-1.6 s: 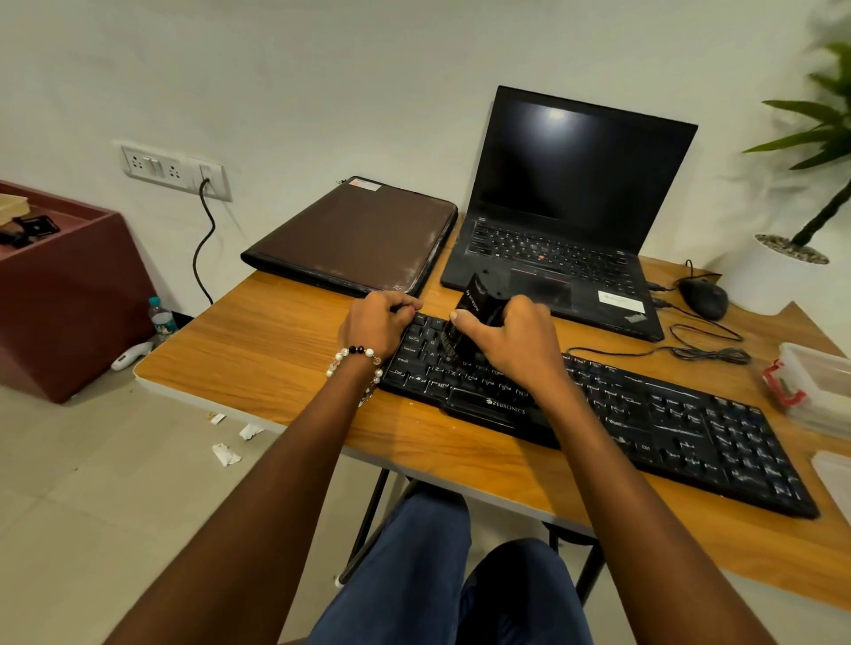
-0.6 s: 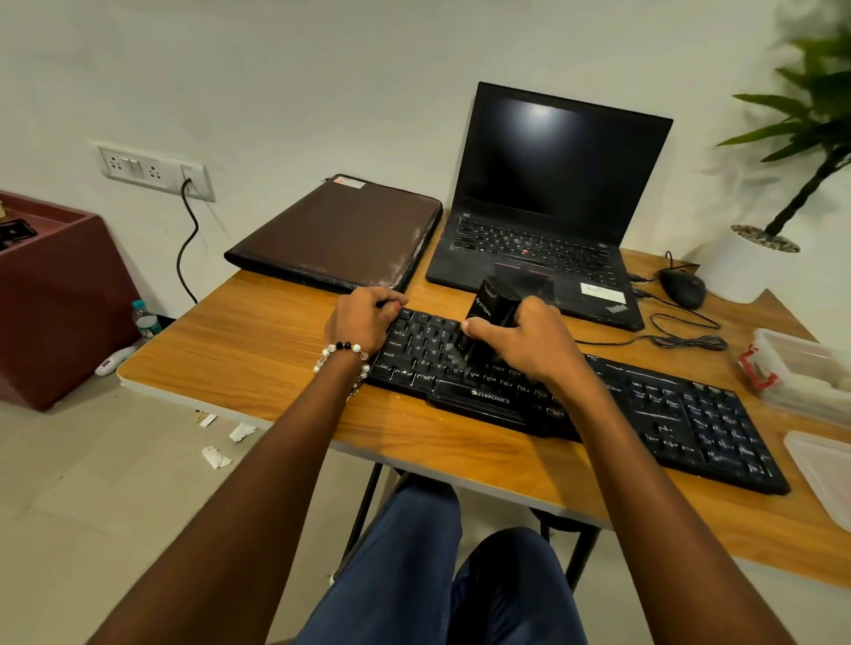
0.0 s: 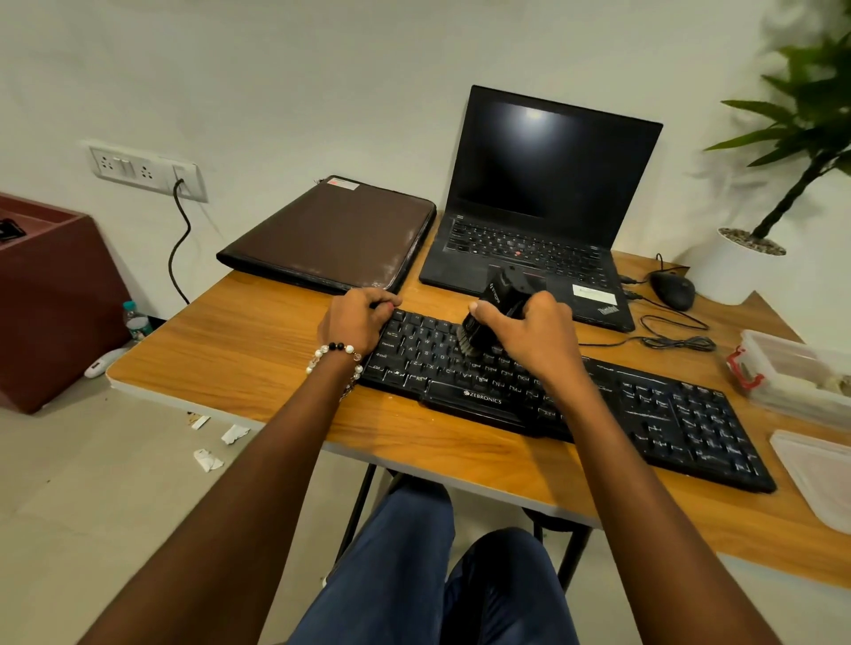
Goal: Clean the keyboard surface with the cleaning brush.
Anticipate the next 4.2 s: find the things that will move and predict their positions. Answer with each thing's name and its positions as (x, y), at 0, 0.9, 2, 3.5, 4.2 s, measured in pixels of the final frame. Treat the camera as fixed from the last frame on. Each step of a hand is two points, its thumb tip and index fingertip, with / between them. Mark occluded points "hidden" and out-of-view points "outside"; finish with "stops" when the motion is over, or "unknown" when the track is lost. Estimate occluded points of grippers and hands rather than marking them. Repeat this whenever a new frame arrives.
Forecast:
black cleaning brush: (496, 307) (461, 315) (424, 303) (473, 320) (410, 313)
right hand: (472, 305)/(499, 327) (449, 327)/(460, 311) (407, 306)/(436, 326) (455, 321)/(484, 325) (388, 319)/(410, 331)

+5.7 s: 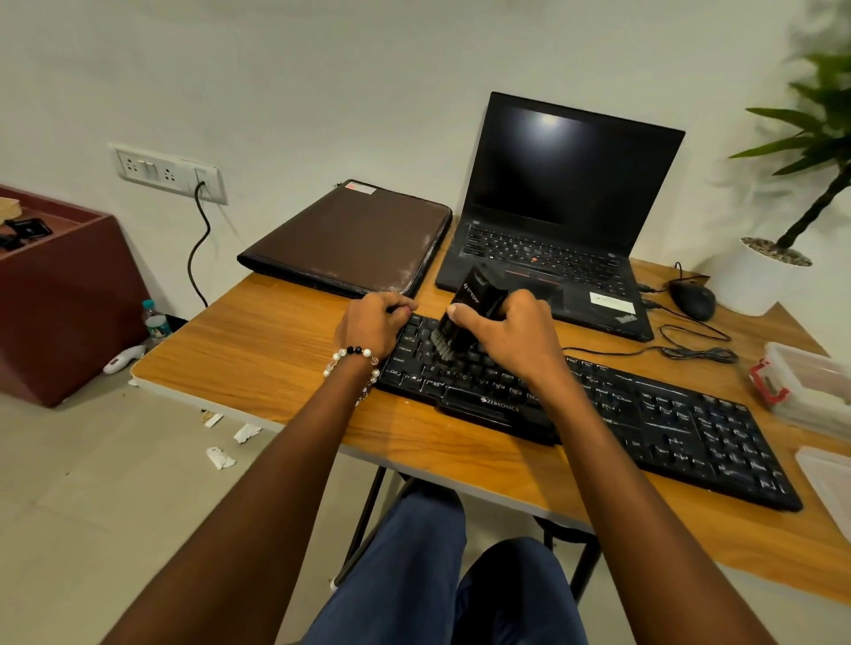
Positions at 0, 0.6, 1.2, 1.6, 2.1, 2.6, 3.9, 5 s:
black cleaning brush: (469, 307) (474, 319) (491, 333) (503, 330) (506, 336) (446, 325) stops
right hand: (448, 308)/(481, 329) (454, 320)/(481, 340) (470, 335)/(497, 351) (480, 331)/(506, 354) (484, 338)/(507, 354) (424, 325)/(446, 339) (420, 338)/(441, 341) (427, 346)/(440, 331)

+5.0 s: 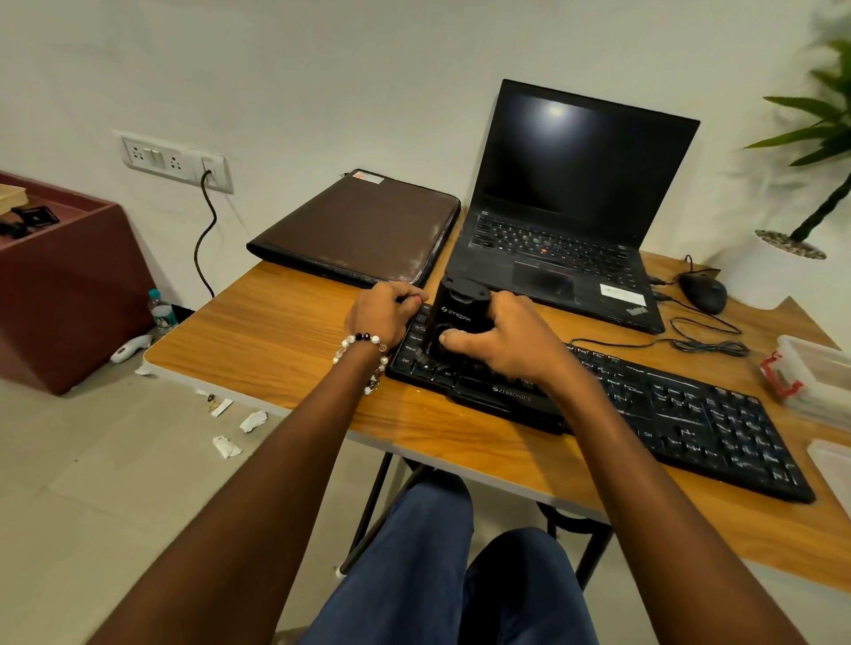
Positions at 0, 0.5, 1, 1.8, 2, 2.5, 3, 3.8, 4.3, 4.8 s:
black cleaning brush: (456, 319) (452, 294) (485, 310) (463, 318) (494, 328) (507, 294) (530, 289) (501, 302) (511, 306) (541, 287)
left hand: (416, 294)/(424, 292) (414, 293)/(422, 293) (420, 294)/(426, 292) (418, 295)/(424, 293) (417, 295)/(426, 293) (420, 296)/(426, 294) (420, 295)/(426, 294) (419, 295)/(425, 293) (419, 295)/(424, 292) (440, 288)/(444, 284)
right hand: (440, 335)/(452, 321) (434, 312)/(451, 301) (465, 329)/(486, 314) (447, 334)/(463, 321) (477, 343)/(490, 327) (497, 299)/(512, 300) (514, 295)/(533, 302) (481, 307)/(506, 322) (491, 308)/(516, 323) (529, 287)/(544, 289)

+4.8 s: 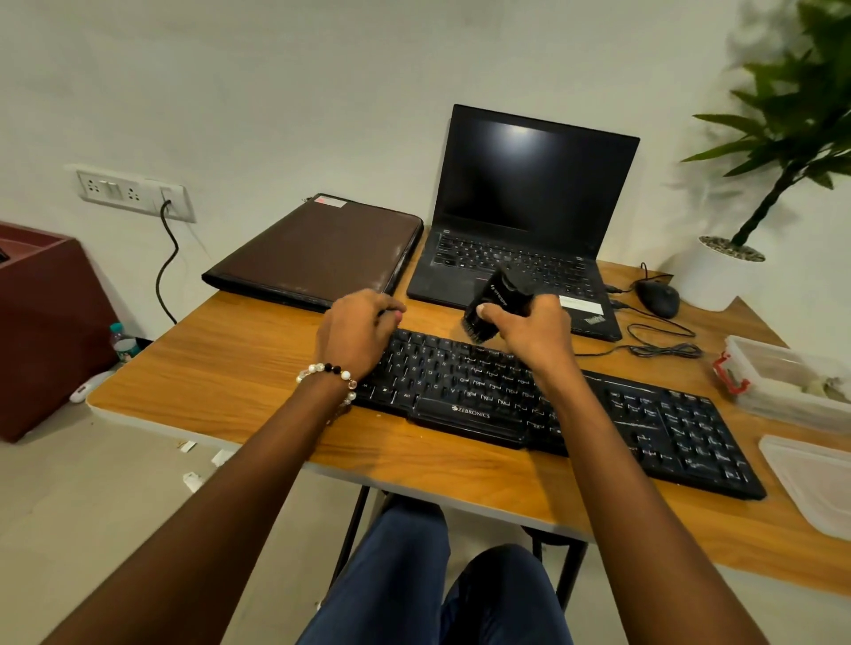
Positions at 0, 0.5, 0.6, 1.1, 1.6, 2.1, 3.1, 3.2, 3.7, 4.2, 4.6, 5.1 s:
black cleaning brush: (495, 303) (494, 311) (513, 315) (507, 320) (525, 323) (505, 324) (518, 305) (513, 310) (513, 304) (500, 304) (493, 314) (483, 324)
left hand: (398, 309)/(402, 305) (428, 332)/(431, 326) stops
right hand: (483, 304)/(498, 304) (483, 320)/(502, 313) (499, 326)/(522, 315) (496, 329)/(517, 319) (509, 331)/(536, 323) (490, 338)/(517, 325) (500, 307)/(530, 311) (493, 306)/(522, 317) (492, 299)/(522, 315) (479, 300)/(507, 313) (476, 304)/(503, 313) (466, 313)/(493, 323)

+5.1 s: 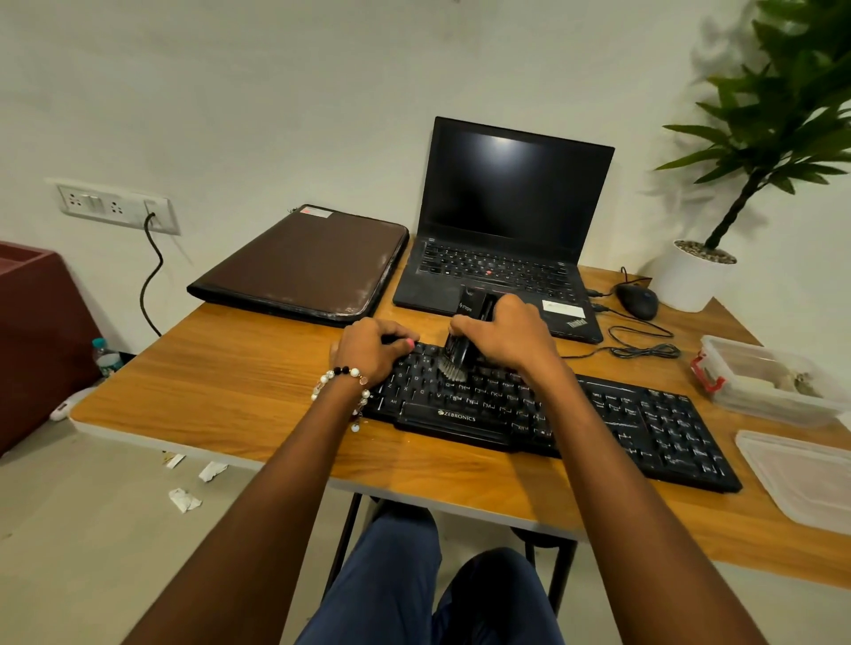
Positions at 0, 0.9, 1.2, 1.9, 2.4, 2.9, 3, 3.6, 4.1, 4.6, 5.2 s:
black cleaning brush: (467, 328) (514, 330) (522, 314) (458, 328) (477, 328) (505, 330) (510, 333) (510, 342) (489, 335) (473, 333) (463, 346)
right hand: (450, 319)/(476, 328) (497, 332)/(520, 351) (505, 308)/(530, 326) (446, 330)/(458, 332) (465, 349)/(478, 329) (491, 337)/(512, 326) (494, 338)/(517, 343) (491, 337)/(517, 356) (472, 338)/(495, 358) (457, 333)/(475, 358) (447, 339)/(466, 358)

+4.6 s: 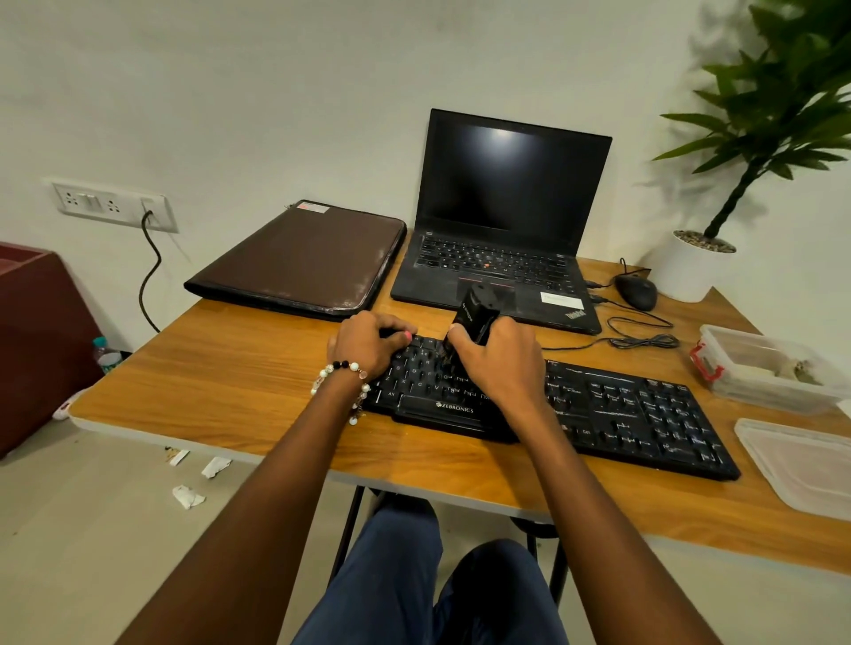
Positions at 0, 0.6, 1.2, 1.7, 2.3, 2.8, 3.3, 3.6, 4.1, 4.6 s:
black cleaning brush: (469, 324) (460, 338) (471, 336) (488, 329) (502, 328) (489, 322) (470, 336) (455, 336) (442, 339) (489, 342)
right hand: (453, 325)/(473, 350) (443, 331)/(463, 350) (458, 349)/(478, 338) (476, 339)/(490, 320) (487, 322)/(503, 343) (473, 311)/(494, 333) (456, 324)/(479, 342) (436, 336)/(457, 352) (424, 342)/(442, 347) (474, 355)/(501, 344)

